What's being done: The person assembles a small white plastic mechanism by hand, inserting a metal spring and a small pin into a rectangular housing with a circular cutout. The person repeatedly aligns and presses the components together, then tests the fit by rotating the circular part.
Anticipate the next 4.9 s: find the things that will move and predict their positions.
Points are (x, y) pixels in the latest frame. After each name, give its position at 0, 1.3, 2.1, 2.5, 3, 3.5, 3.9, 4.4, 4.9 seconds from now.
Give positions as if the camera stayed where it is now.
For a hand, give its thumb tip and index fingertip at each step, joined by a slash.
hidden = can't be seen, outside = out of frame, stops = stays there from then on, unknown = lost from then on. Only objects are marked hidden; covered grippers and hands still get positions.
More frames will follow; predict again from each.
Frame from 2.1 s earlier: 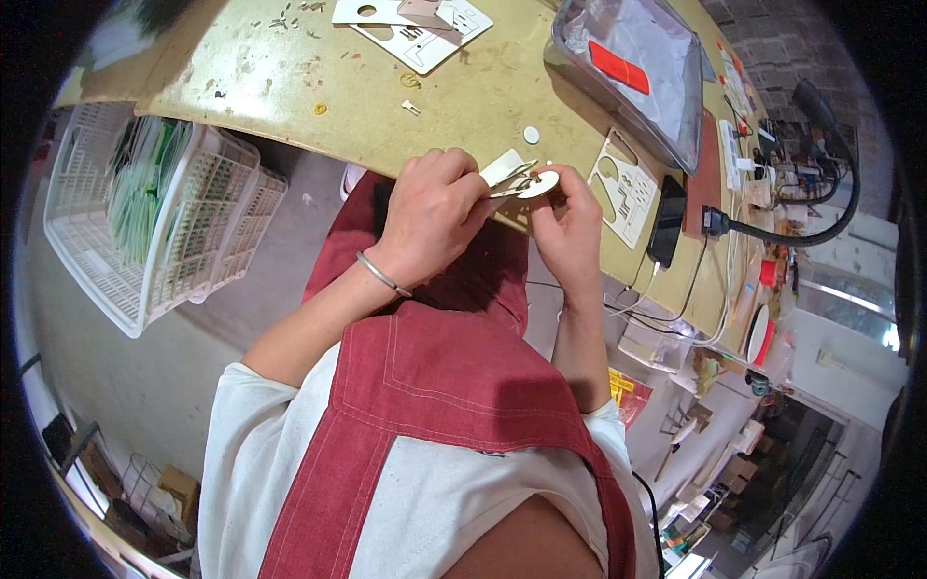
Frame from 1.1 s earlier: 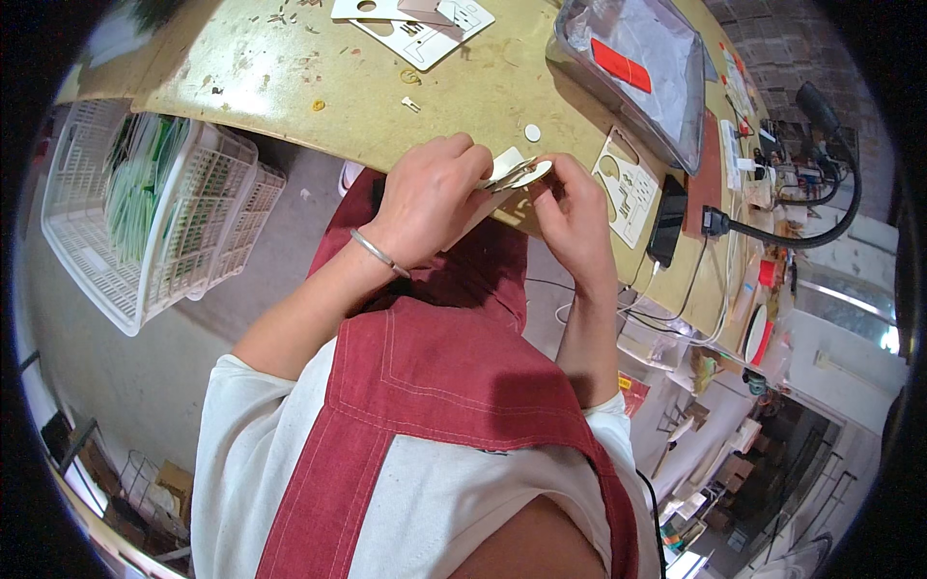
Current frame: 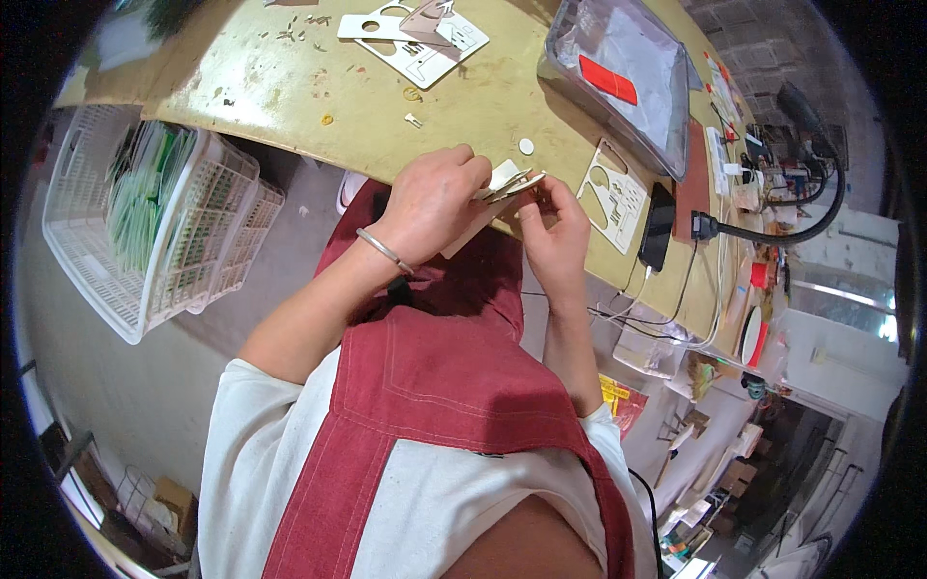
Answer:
white triangular plate with round disc: (519, 187) (554, 199) (587, 227) (581, 235) (526, 210) (522, 209) (521, 205) (545, 218) (565, 230)
white triangular plate with cutout: (504, 185) (497, 186) (586, 236) (574, 239) (511, 170) (531, 189) (509, 176) (548, 213) (576, 244)
left hand: (479, 203)/(475, 184) (465, 201)/(464, 180) (556, 252)/(582, 211) (558, 250)/(573, 206) (496, 177)/(474, 176) (506, 189)/(495, 183) (491, 171)/(471, 174) (526, 215)/(532, 191) (516, 259)/(539, 224)
right hand: (526, 198)/(527, 182) (557, 211)/(562, 196) (573, 234)/(582, 206) (563, 244)/(570, 206) (506, 215)/(517, 188) (504, 215)/(513, 191) (501, 211)/(512, 186) (520, 223)/(529, 189) (541, 236)/(547, 197)

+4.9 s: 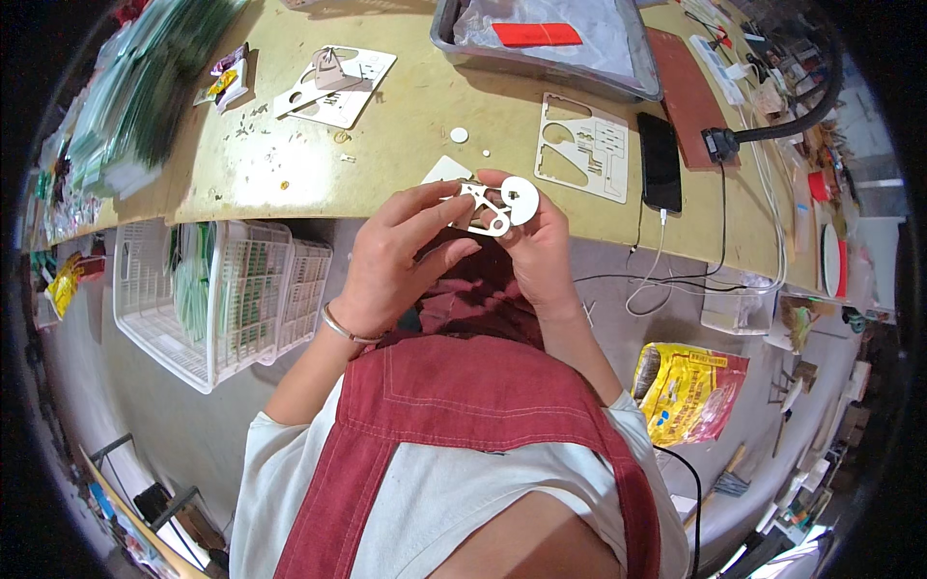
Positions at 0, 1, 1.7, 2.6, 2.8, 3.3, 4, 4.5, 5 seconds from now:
white triangular plate with round disc: (513, 201) (499, 197) (489, 193) (496, 199) (498, 198) (491, 192) (494, 216) (502, 244) (522, 229)
white triangular plate with cutout: (482, 211) (402, 169) stops
left hand: (463, 247)/(467, 205) (391, 177)/(388, 166) (377, 182)/(374, 169) (466, 225)/(468, 176) (466, 226)/(468, 179) (458, 220)/(462, 172) (463, 243)/(464, 196) (478, 274)/(467, 217) (343, 179)/(341, 161)
right hand: (483, 216)/(485, 175) (490, 209)/(494, 177) (478, 208)/(481, 174) (487, 213)/(485, 174) (488, 212)/(488, 170) (500, 216)/(500, 160) (523, 209)/(515, 187) (534, 233)/(525, 216) (555, 224)/(549, 205)

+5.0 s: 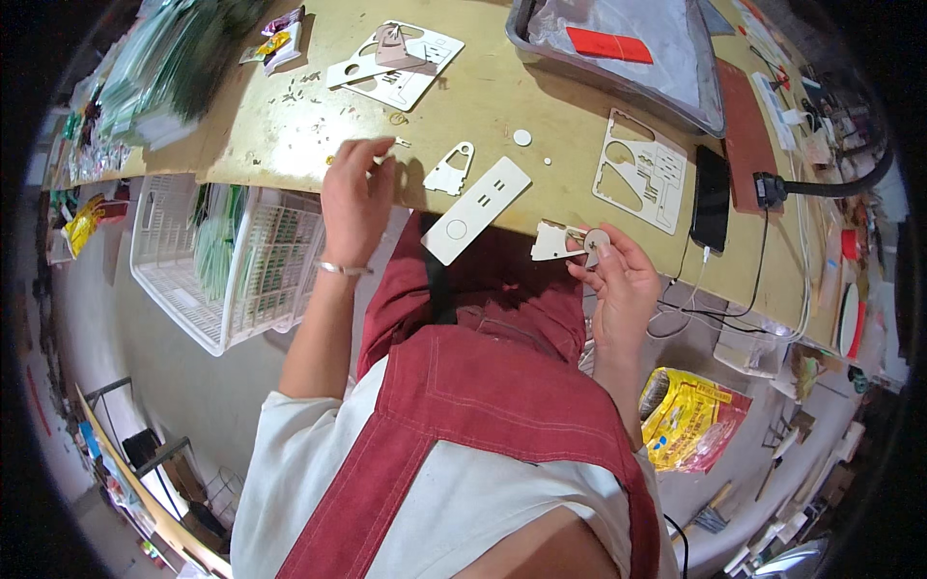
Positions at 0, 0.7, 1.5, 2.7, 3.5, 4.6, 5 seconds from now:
white triangular plate with round disc: (569, 243) (554, 226) (555, 216) (548, 218) (559, 221) (541, 219) (541, 219)
white triangular plate with cutout: (450, 169) (450, 169) (450, 169) (451, 164) (547, 221) (493, 193) (524, 202)
left hand: (393, 164)/(393, 144) (394, 145)/(386, 137) (499, 214)/(498, 203) (450, 183)/(428, 160) (521, 244)/(520, 240) (477, 202)/(480, 183) (502, 213)/(513, 195)
right hand: (603, 244)/(599, 224) (586, 226)/(585, 206) (584, 215)/(580, 200) (582, 215)/(578, 204) (572, 214)/(569, 205) stops

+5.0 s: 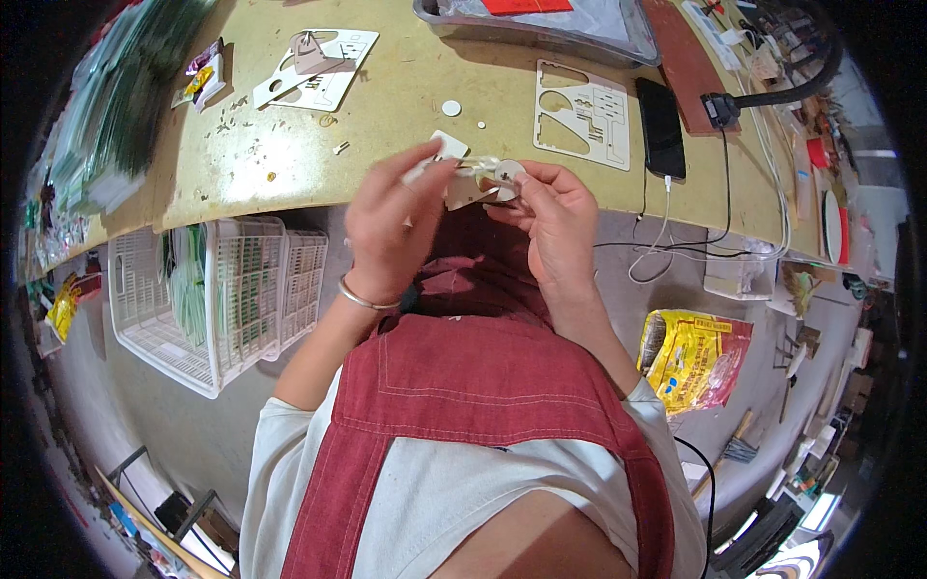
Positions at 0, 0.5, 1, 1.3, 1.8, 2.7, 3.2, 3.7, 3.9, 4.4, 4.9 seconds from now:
white triangular plate with round disc: (487, 184) (510, 177) (507, 185) (506, 190) (506, 185) (494, 183) (501, 174) (494, 173) (493, 174) (481, 174) (482, 178)
white triangular plate with cutout: (461, 168) (492, 188) (488, 185) (485, 184) (485, 186) (478, 187) (484, 178) (477, 176) stops
small white pin: (340, 148) (340, 148) (340, 148) (340, 148) (340, 148) (351, 141) (487, 179) (486, 181) (485, 182) hidden hidden
left hand: (443, 185)/(449, 164) (471, 213)/(484, 196) (468, 211)/(481, 191) (470, 209)/(477, 188) (472, 207)/(478, 191) (346, 151)/(341, 146) (481, 187)/(466, 187) (472, 190)/(460, 193) (472, 191)/(460, 195) (472, 187)/(460, 193) (461, 184)/(461, 180)
right hand: (521, 173)/(515, 166) (525, 175)/(518, 170) (524, 177)/(514, 170) (521, 178)/(510, 173) (513, 182)/(513, 163) (519, 173)/(518, 155) (506, 174)/(509, 152) (499, 180)/(503, 155) (498, 182)/(501, 154) (491, 190)/(494, 161) (484, 207)/(495, 161)

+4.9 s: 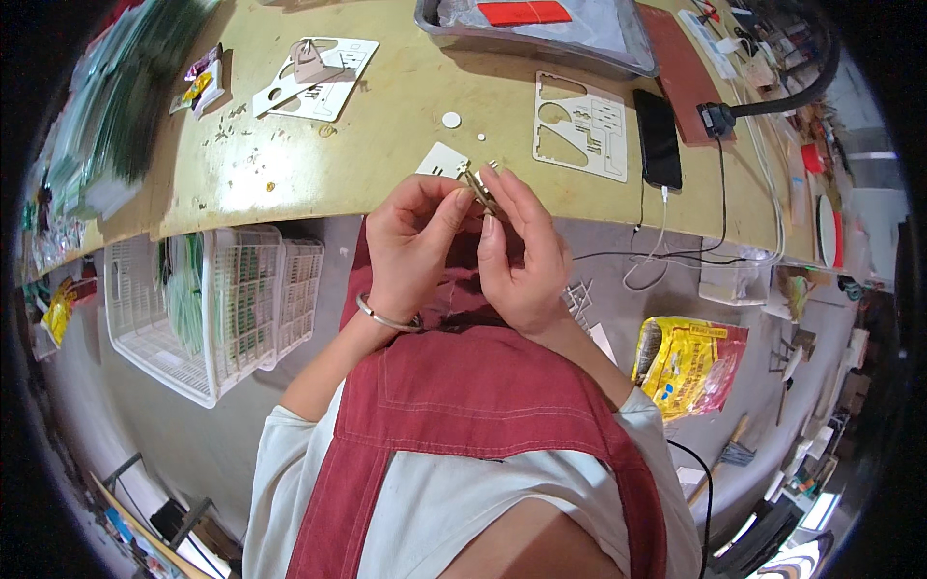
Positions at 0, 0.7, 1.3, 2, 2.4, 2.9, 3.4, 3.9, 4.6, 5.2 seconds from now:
white triangular plate with round disc: (484, 191) (484, 203) (491, 199) (500, 197) (488, 212) (493, 241) (495, 250) (498, 256) (494, 268) (491, 268)
white triangular plate with cutout: (474, 187) (474, 206) (479, 208) (484, 210) (475, 219) (476, 243) (476, 251) (479, 258) (474, 269) (470, 269)
small white pin: hidden (477, 201) (498, 187) (506, 187) (502, 202) (507, 232) (508, 242) (511, 246) (507, 254) (503, 256)
left hand: (462, 197)/(462, 192) (465, 204)/(466, 199) (394, 195)/(390, 188) (478, 251)/(457, 180) (470, 264)/(457, 192) (461, 285)/(458, 208) (446, 298)/(456, 214) (430, 270)/(452, 215) (430, 248)/(448, 236) (427, 251)/(442, 232)
right hand: (485, 219)/(497, 175) (487, 207)/(494, 173) (506, 194)/(514, 164) (517, 194)/(522, 164) (510, 210)/(507, 173) (472, 270)/(476, 215) (469, 285)/(477, 225) (473, 289)/(475, 228) (473, 295)/(470, 236) (471, 296)/(467, 238)

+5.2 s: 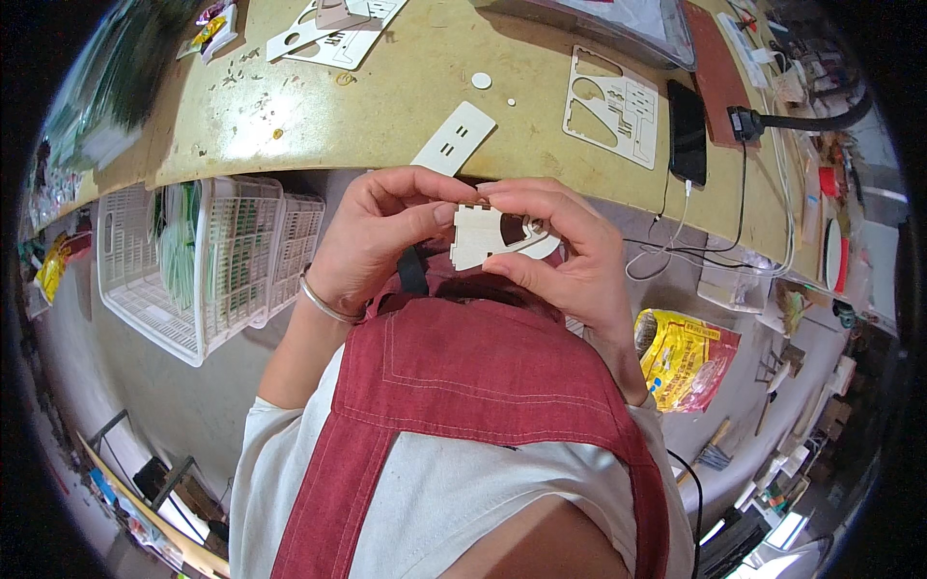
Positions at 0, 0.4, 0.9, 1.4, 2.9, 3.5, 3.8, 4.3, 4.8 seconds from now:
white triangular plate with round disc: (514, 239) (515, 236) (514, 237) (520, 221) (512, 205) (515, 219) (514, 223) (513, 230) (506, 234)
white triangular plate with cutout: (491, 237) (492, 235) (492, 237) (497, 220) (489, 202) (490, 215) (490, 219) (486, 228) (483, 232)
small white pin: (535, 227) (534, 225) (531, 227) (537, 209) (525, 194) hidden hidden hidden hidden
left hand: (447, 213)/(464, 195) (450, 216)/(465, 193) (449, 216)/(464, 194) (450, 193)/(466, 180) (453, 176)/(469, 168) (447, 181)/(466, 176) (446, 182)/(468, 175) (457, 201)/(462, 185) (459, 201)/(460, 191)
right hand: (489, 267)/(493, 204) (486, 267)/(491, 204) (488, 268)/(492, 205) (491, 250)/(497, 191) (475, 225)/(487, 179) (487, 245)/(494, 188) (489, 250)/(498, 188) (486, 258)/(495, 195) (479, 266)/(491, 200)

